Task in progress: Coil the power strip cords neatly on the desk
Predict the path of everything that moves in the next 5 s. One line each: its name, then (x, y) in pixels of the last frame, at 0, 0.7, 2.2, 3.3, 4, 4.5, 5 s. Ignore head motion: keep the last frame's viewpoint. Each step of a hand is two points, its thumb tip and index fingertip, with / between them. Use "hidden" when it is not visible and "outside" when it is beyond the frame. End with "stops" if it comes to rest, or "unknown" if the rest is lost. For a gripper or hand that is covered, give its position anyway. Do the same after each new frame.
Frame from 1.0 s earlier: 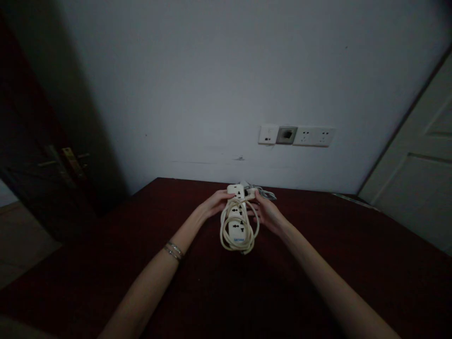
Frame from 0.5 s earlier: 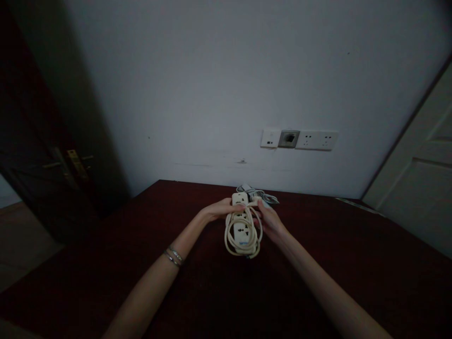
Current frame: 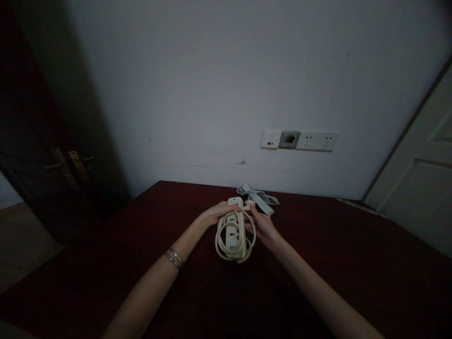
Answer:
cream power strip with thick cord: (234, 229) (226, 220) (230, 212) (237, 220) stops
left hand: (241, 211)/(241, 212) (228, 203)/(228, 204) (222, 194)/(221, 200) (209, 209)/(212, 205) (210, 211)/(211, 205) (207, 209)/(212, 205) (217, 215)/(225, 211)
right hand: (250, 206)/(243, 212) (260, 211)/(255, 217) (256, 214)/(252, 219) (296, 225)/(296, 223) (295, 225)/(297, 223) (284, 214)/(281, 213) (251, 220)/(251, 216)

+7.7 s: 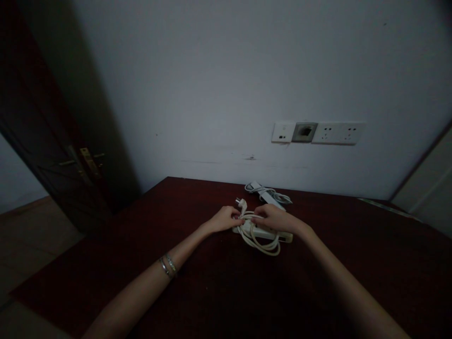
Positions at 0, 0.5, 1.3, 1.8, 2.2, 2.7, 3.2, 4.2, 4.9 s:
left hand: (244, 222)/(242, 221) (245, 222)/(246, 217) (243, 217)/(250, 214) (244, 216)/(246, 217) (244, 219)/(247, 220) (247, 220)/(247, 223) (246, 220)/(247, 222) (245, 229)/(247, 222) (247, 233)/(251, 220)
right hand: (252, 220)/(255, 224) (253, 212)/(256, 216) (251, 210)/(254, 210) (249, 210)/(252, 208) (250, 216)/(254, 215) (256, 217)/(255, 203) (252, 217)/(248, 203) (255, 214)/(251, 210) (256, 220)/(258, 220)

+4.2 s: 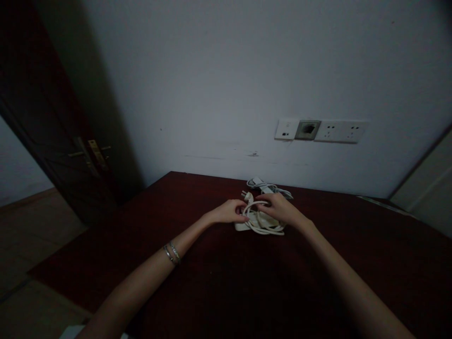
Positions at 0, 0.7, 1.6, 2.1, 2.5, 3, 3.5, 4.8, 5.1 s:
left hand: (248, 220)/(250, 214) (249, 223)/(254, 212) (244, 215)/(246, 217) (249, 217)/(249, 217) (245, 223)/(257, 206) (255, 210)/(255, 210) (251, 206)/(248, 213) (257, 207)/(255, 208) (250, 207)/(246, 213)
right hand: (258, 206)/(254, 202) (258, 211)/(260, 212) (257, 200)/(258, 201) (255, 203)/(257, 204) (257, 205)/(257, 207) (256, 207)/(256, 210) (260, 212)/(266, 216) (255, 209)/(255, 213) (260, 201)/(255, 202)

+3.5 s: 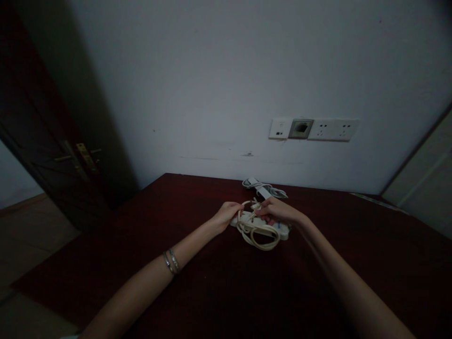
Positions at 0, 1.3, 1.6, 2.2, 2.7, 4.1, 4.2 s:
cream power strip with thick cord: (261, 226) (261, 228) (257, 227) (253, 226) (255, 221) (250, 210) (247, 208)
left hand: (245, 208)/(243, 214) (251, 208)/(250, 210) (244, 208)/(240, 215) (230, 232)/(242, 212) (245, 230)/(243, 216) (237, 219)/(235, 207) (235, 217)/(234, 206)
right hand: (255, 213)/(261, 217) (249, 211)/(250, 214) (254, 202)/(250, 203) (245, 203)/(245, 202) (248, 195)/(251, 205) (254, 296)/(243, 277) (260, 290)/(250, 267)

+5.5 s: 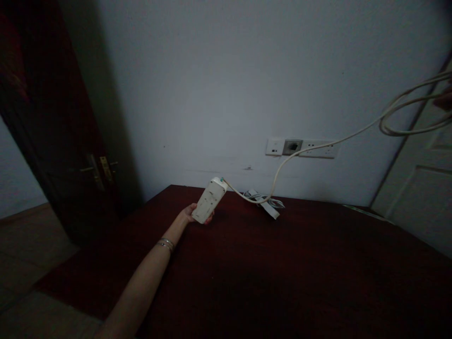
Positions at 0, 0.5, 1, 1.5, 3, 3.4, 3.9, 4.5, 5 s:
cream power strip with thick cord: (210, 201) (240, 211) (245, 221) (243, 221) (240, 213) (240, 214) (241, 214) (241, 212) (238, 211)
left hand: (206, 205)/(215, 212) (230, 220)/(229, 207) (231, 229)/(231, 214) (228, 229)/(229, 215) (252, 185)/(253, 185) (251, 186)/(255, 187) (258, 186)/(262, 184) (258, 191)/(261, 193) (254, 204)/(256, 202)

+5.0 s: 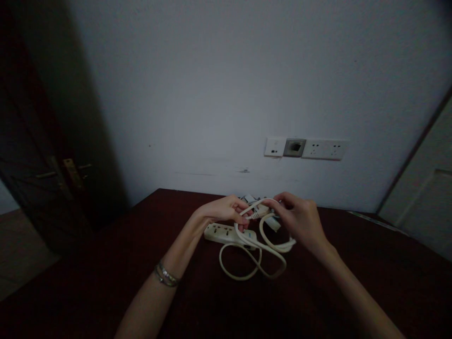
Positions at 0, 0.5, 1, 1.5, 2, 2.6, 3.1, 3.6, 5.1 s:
left hand: (251, 226)/(254, 224) (249, 212)/(251, 213) (253, 203)/(254, 203) (258, 207)/(252, 213) (248, 215)/(245, 216) (240, 218)/(246, 223) (253, 197)/(254, 203) (258, 199)/(262, 213) (244, 202)/(242, 213)
right hand: (267, 201)/(272, 206) (269, 198)/(269, 185) (277, 193)/(273, 196) (274, 195)/(271, 197) (266, 199)/(262, 204) (262, 203)/(262, 210) (268, 200)/(267, 200) (255, 208)/(254, 208) (285, 195)/(285, 187)

